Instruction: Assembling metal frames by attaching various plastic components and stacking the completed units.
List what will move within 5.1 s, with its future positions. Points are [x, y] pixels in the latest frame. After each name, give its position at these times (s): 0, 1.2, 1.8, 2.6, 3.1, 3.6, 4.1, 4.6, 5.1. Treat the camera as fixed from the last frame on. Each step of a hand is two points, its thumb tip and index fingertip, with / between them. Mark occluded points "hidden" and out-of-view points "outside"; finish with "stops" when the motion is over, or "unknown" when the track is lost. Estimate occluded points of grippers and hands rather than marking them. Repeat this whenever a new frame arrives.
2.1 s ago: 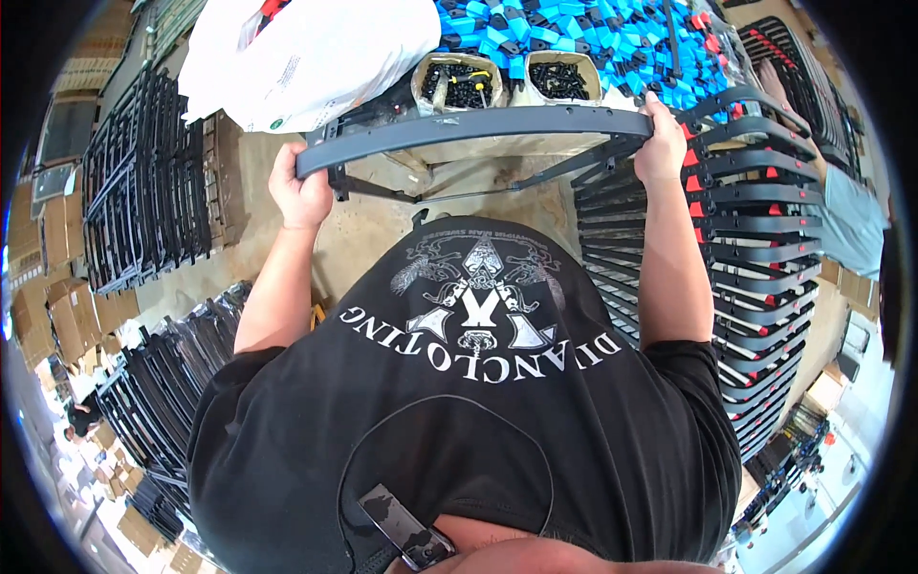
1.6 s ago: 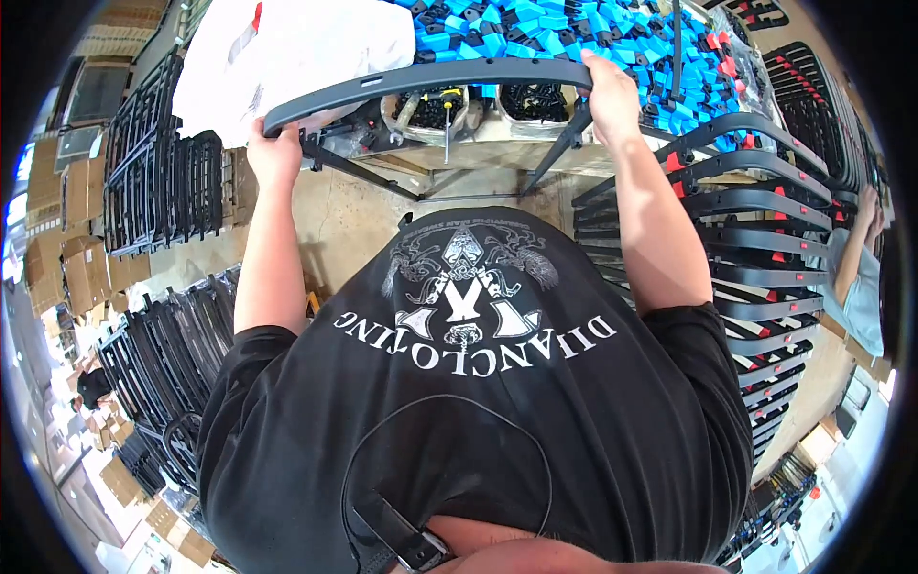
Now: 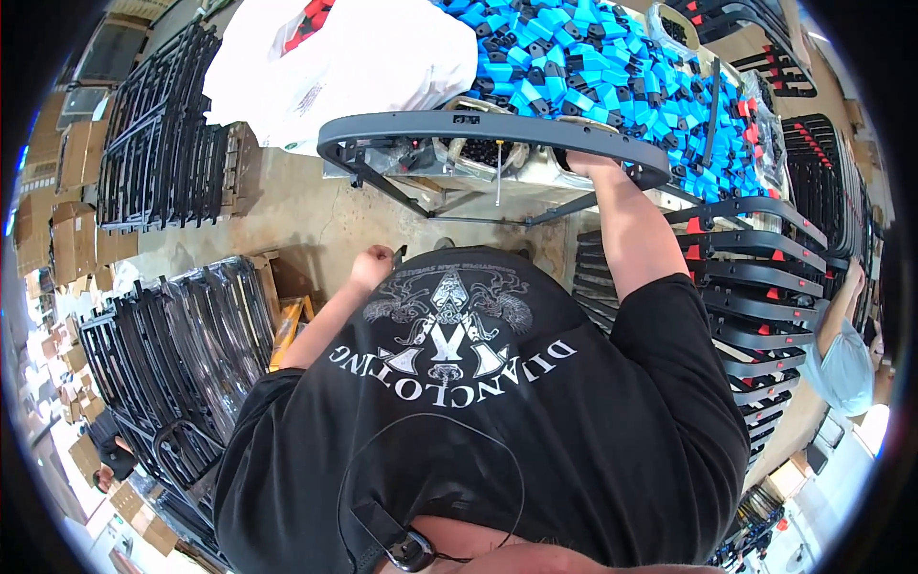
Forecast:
small black bolts and nuts: hidden hidden hidden hidden [548, 226] [582, 227] [583, 254] [597, 277] [612, 288]
left hand: [391, 258]/[390, 258] [476, 151]/[481, 147] [487, 144]/[478, 136] [481, 140]/[473, 132] [562, 214]/[557, 206] [525, 225]/[523, 207] [409, 176]/[398, 163] [411, 162]/[390, 147] outside
right hand: [566, 138]/[567, 128] [575, 203]/[573, 226] [596, 320]/[589, 335] [593, 262]/[584, 271] [556, 185]/[542, 200] [581, 215]/[569, 210] [589, 240]/[573, 227] [600, 257]/[597, 250] [619, 268]/[611, 264]

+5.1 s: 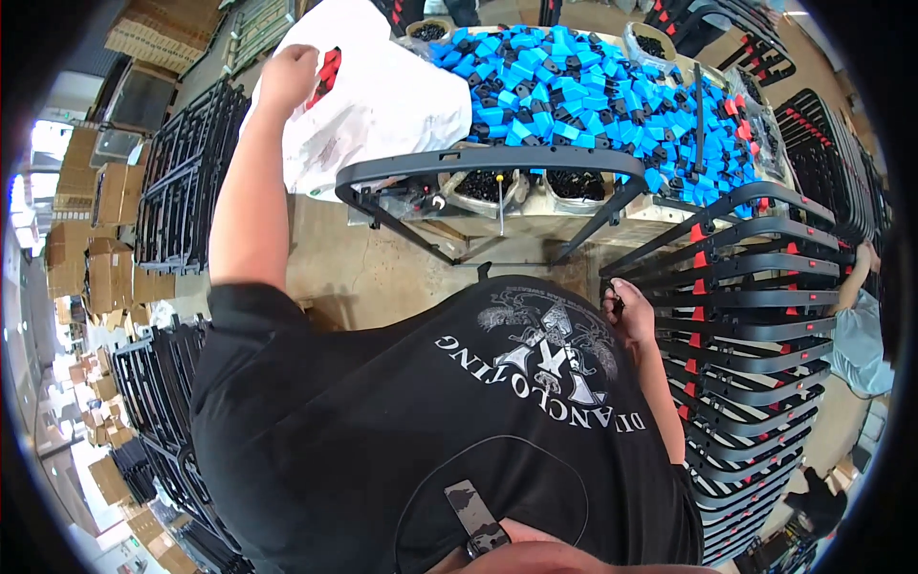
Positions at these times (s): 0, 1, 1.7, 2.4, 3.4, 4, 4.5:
red and black plastic latch: hidden hidden hidden hidden [475, 196] [608, 254] [627, 248]
red and black plastic latch: hidden hidden hidden hidden [448, 209] [567, 264] [582, 257]
small black bolts and nuts: [617, 303] hidden [600, 316] [609, 305] [606, 274] [626, 246] [624, 238]
left hand: [322, 64]/[319, 67] [360, 56]/[339, 52] [342, 79]/[330, 62] [347, 99]/[355, 91] [438, 168]/[478, 150] [597, 251]/[589, 244] [608, 247]/[603, 242]
right hand: [621, 282]/[614, 280] [613, 357]/[611, 356] [603, 302]/[600, 301] [612, 290]/[609, 288] [607, 255]/[601, 259] [629, 230]/[620, 226] [626, 223]/[619, 220]

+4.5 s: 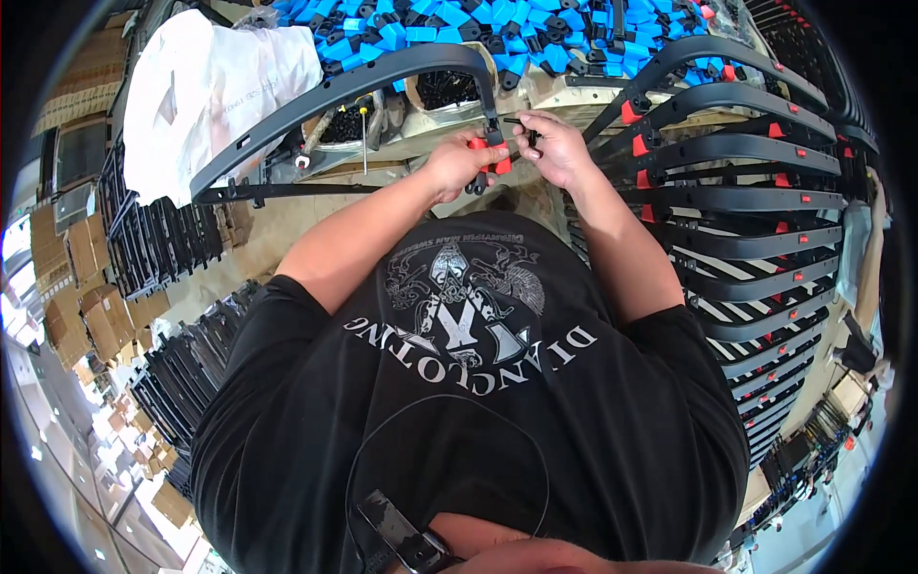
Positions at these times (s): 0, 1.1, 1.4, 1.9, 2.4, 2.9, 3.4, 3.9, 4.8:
red and black plastic latch: [495, 155] [495, 140] [493, 128] stops
red and black plastic latch: [476, 169] [480, 155] [464, 156] [460, 154] [454, 151] [462, 149] [468, 151] stops
small black bolts and nuts: [529, 136] [521, 132] [524, 139] [495, 153] [494, 160] [504, 161] hidden hidden hidden
left hand: [506, 151]/[502, 147] [501, 142]/[497, 136] [486, 155]/[484, 144] [499, 166]/[499, 148] [479, 158]/[479, 142] [487, 153]/[484, 140] [476, 114]/[481, 132] stops
right hand: [525, 118]/[519, 116] [507, 109]/[512, 116] [509, 108]/[513, 128] [510, 104]/[468, 130] [489, 139]/[477, 146] [490, 137]/[486, 150] [498, 123]/[507, 118] stops

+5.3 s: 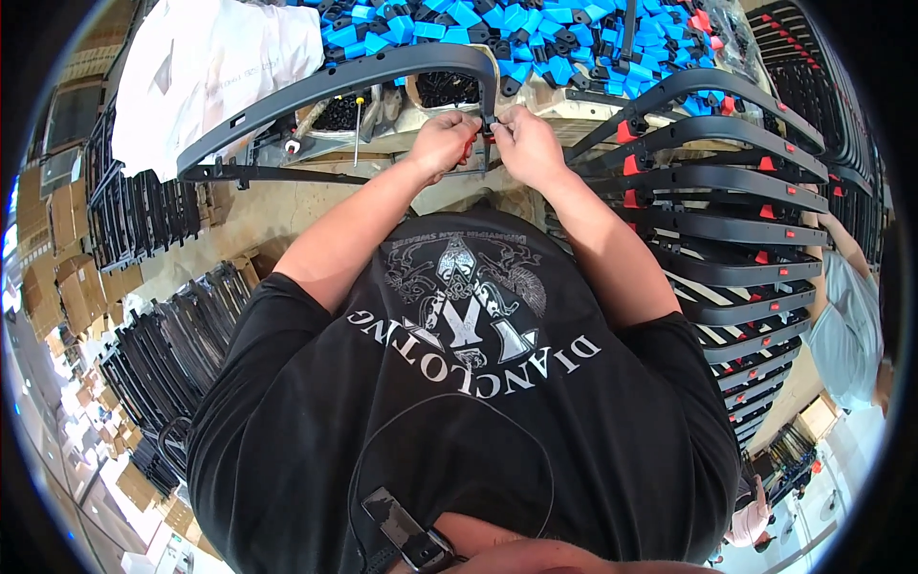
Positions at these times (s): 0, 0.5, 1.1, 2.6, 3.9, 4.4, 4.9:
red and black plastic latch: [466, 148] [419, 164] [350, 192] [242, 221] [258, 195] [239, 194] [239, 194]
left hand: [479, 119]/[478, 135] [478, 133]/[471, 126] [380, 199]/[383, 171] [240, 197]/[242, 192] [247, 181]/[253, 177] [251, 210]/[250, 193] [250, 213]/[251, 202]
right hand: [495, 129]/[505, 126] [498, 124]/[506, 125] [399, 133]/[369, 159] [249, 202]/[258, 211] [265, 201]/[270, 190] [274, 172]/[272, 181] [256, 190]/[255, 195]

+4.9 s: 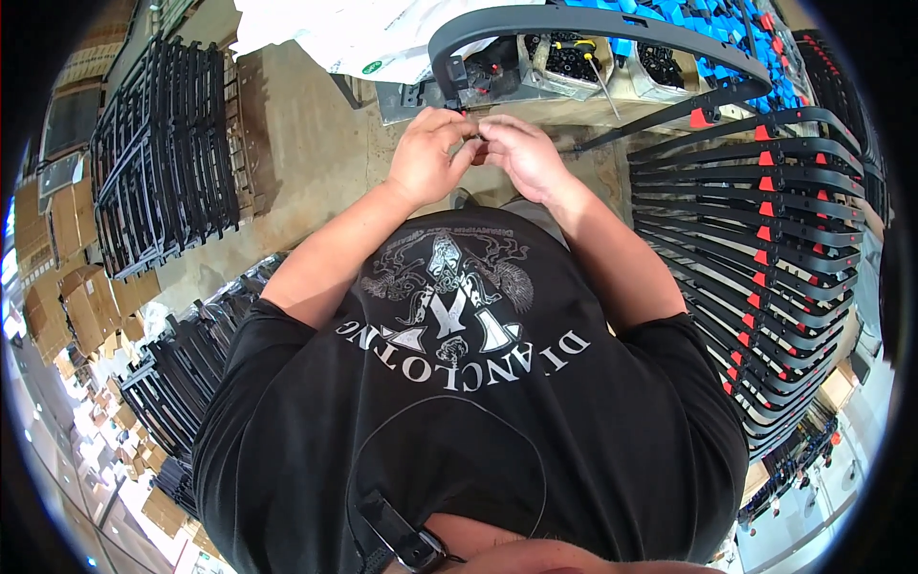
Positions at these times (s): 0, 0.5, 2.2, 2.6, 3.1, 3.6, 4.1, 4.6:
yellow and black T-handle hex key: [588, 55] [588, 55] [588, 55] [588, 55] [588, 55] [577, 69] [564, 86] [442, 125]
silver ratchet wrench: hidden hidden hidden hidden hidden hidden [581, 123] [545, 167]
left hand: [473, 147]/[478, 131] [451, 123]/[449, 116] [447, 116]/[438, 124] [446, 115]/[437, 124] [450, 115]/[439, 123] [452, 114]/[440, 122] [462, 130]/[447, 133] [443, 138]/[439, 118]
right hand: [493, 117]/[475, 126] [478, 122]/[473, 123] [463, 96]/[461, 113] [461, 94]/[459, 105] [597, 74]/[615, 72] [532, 46]/[540, 51] [563, 133]/[565, 116] [538, 182]/[531, 154]

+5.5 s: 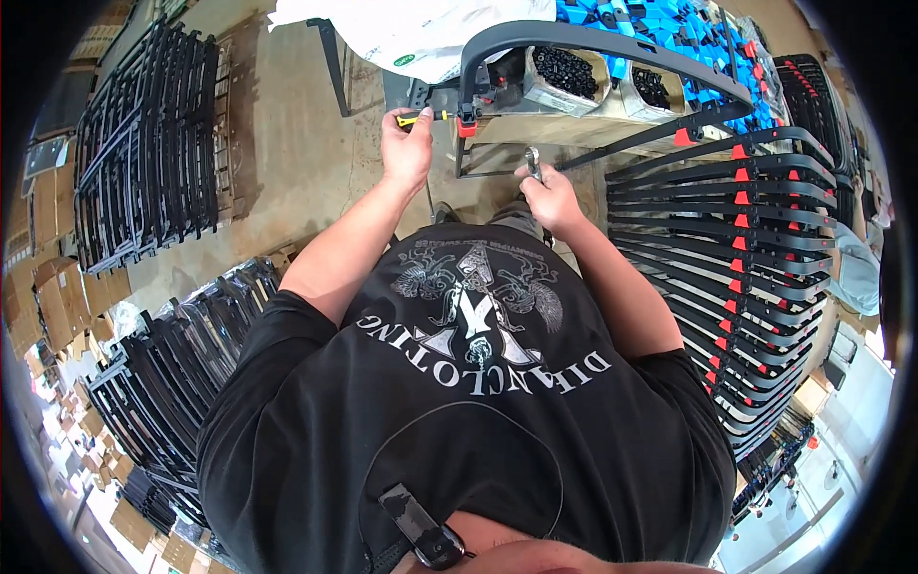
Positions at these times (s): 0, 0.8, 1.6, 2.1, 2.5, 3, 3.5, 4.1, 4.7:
silver ratchet wrench: [535, 169] [525, 173] [533, 166] [500, 138] [476, 163] [482, 127] [476, 166] stops
right hand: [526, 182]/[520, 180] [516, 187]/[515, 185] [524, 180]/[522, 177] [492, 149]/[495, 148] [465, 140]/[470, 146] [476, 140]/[483, 137] [470, 147]/[469, 151] [468, 145]/[472, 148] [469, 140]/[474, 140]

